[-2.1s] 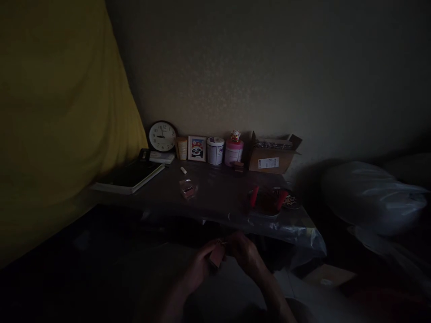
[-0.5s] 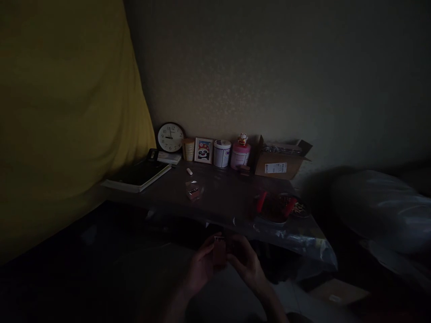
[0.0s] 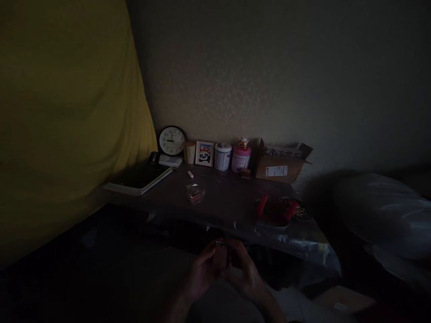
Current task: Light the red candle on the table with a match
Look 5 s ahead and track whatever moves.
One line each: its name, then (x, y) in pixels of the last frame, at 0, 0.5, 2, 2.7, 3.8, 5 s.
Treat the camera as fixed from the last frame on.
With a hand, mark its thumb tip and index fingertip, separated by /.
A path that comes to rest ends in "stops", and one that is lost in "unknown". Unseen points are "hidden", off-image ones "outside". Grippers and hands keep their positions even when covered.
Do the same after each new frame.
small brown matchbox: (220, 257) (220, 257) (220, 257) (226, 252) (225, 255) (227, 251)
left hand: (215, 249)/(221, 239) (215, 249)/(221, 240) (216, 249)/(222, 251) (219, 254)/(221, 241) (218, 250)/(223, 244) (222, 252)/(227, 245)
right hand: (223, 273)/(223, 243) (223, 271)/(222, 243) (222, 270)/(223, 254) (227, 259)/(228, 247) (238, 250)/(235, 250) (237, 248)/(232, 250)

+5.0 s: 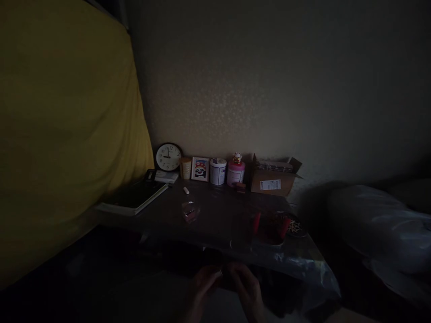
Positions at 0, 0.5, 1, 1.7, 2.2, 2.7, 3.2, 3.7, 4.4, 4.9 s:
small brown matchbox: (222, 275) (224, 275) (226, 285) (231, 285) (233, 280) (215, 274) (200, 272) stops
wooden match: hidden hidden (234, 272) (236, 275) (251, 274) (264, 261) (272, 250) (271, 239) (272, 230) (269, 222)
left hand: (216, 276)/(222, 268) (219, 272)/(222, 270) (218, 283)/(223, 278) (223, 281)/(228, 275) (227, 279)/(231, 275) (210, 275)/(210, 270) (197, 269)/(197, 264) (193, 276)/(195, 270) (197, 270)/(200, 267) (197, 271)/(200, 267)
right hand: (231, 271)/(227, 273) (232, 271)/(229, 273) (232, 282)/(229, 282) (245, 286)/(239, 282) (257, 277)/(251, 270) (271, 265)/(269, 261) (281, 256)/(277, 253) (279, 243)/(275, 241) (279, 237)/(278, 237) (277, 227)/(275, 228)

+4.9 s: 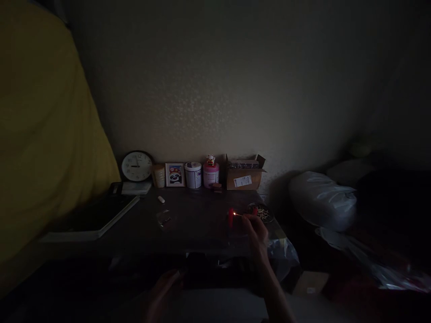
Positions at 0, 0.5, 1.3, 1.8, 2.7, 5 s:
wooden match: (238, 214) (236, 210) (234, 208) (234, 208) (238, 205) hidden
right hand: (244, 217)/(244, 218) (241, 211)/(240, 213) (238, 209)/(238, 211) (238, 209)/(238, 210) (246, 206)/(243, 211) (261, 213)/(262, 213)

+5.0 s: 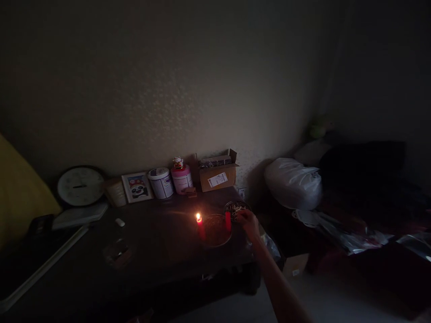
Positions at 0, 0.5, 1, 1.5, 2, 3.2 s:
small brown matchbox: hidden hidden outside (153, 321) outside outside
right hand: (238, 212)/(239, 212) (246, 220)/(242, 223) (163, 302)/(161, 314) (158, 315)/(155, 319) outside/(156, 317) outside/(155, 321)

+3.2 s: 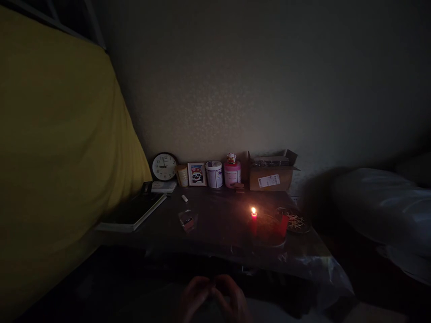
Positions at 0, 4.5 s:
left hand: (209, 286)/(211, 284) (214, 274)/(219, 273)
right hand: (212, 289)/(212, 284) (221, 290)/(219, 274)

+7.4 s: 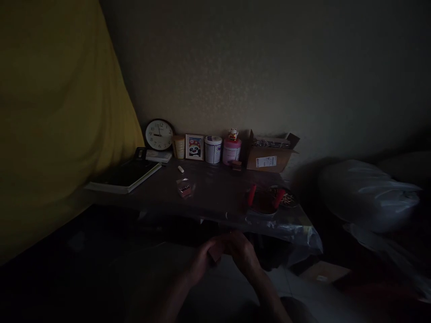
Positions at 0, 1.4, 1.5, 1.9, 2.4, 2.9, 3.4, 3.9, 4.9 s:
small brown matchbox: (216, 252) (215, 257) (215, 256) (214, 256) (215, 260) (214, 253) (214, 255) (215, 255) (212, 243)
left hand: (216, 239)/(223, 239) (215, 244)/(223, 248) (214, 244)/(223, 247) (215, 243)/(223, 249) (217, 247)/(224, 254) (213, 241)/(221, 239) (215, 243)/(221, 241) (218, 242)/(223, 242) (208, 232)/(214, 228)
right hand: (227, 240)/(222, 242) (226, 248)/(225, 256) (226, 247)/(223, 253) (226, 248)/(223, 254) (227, 252)/(224, 257) (230, 244)/(227, 246) (228, 245)/(223, 248) (230, 246)/(225, 249) (219, 245)/(220, 233)

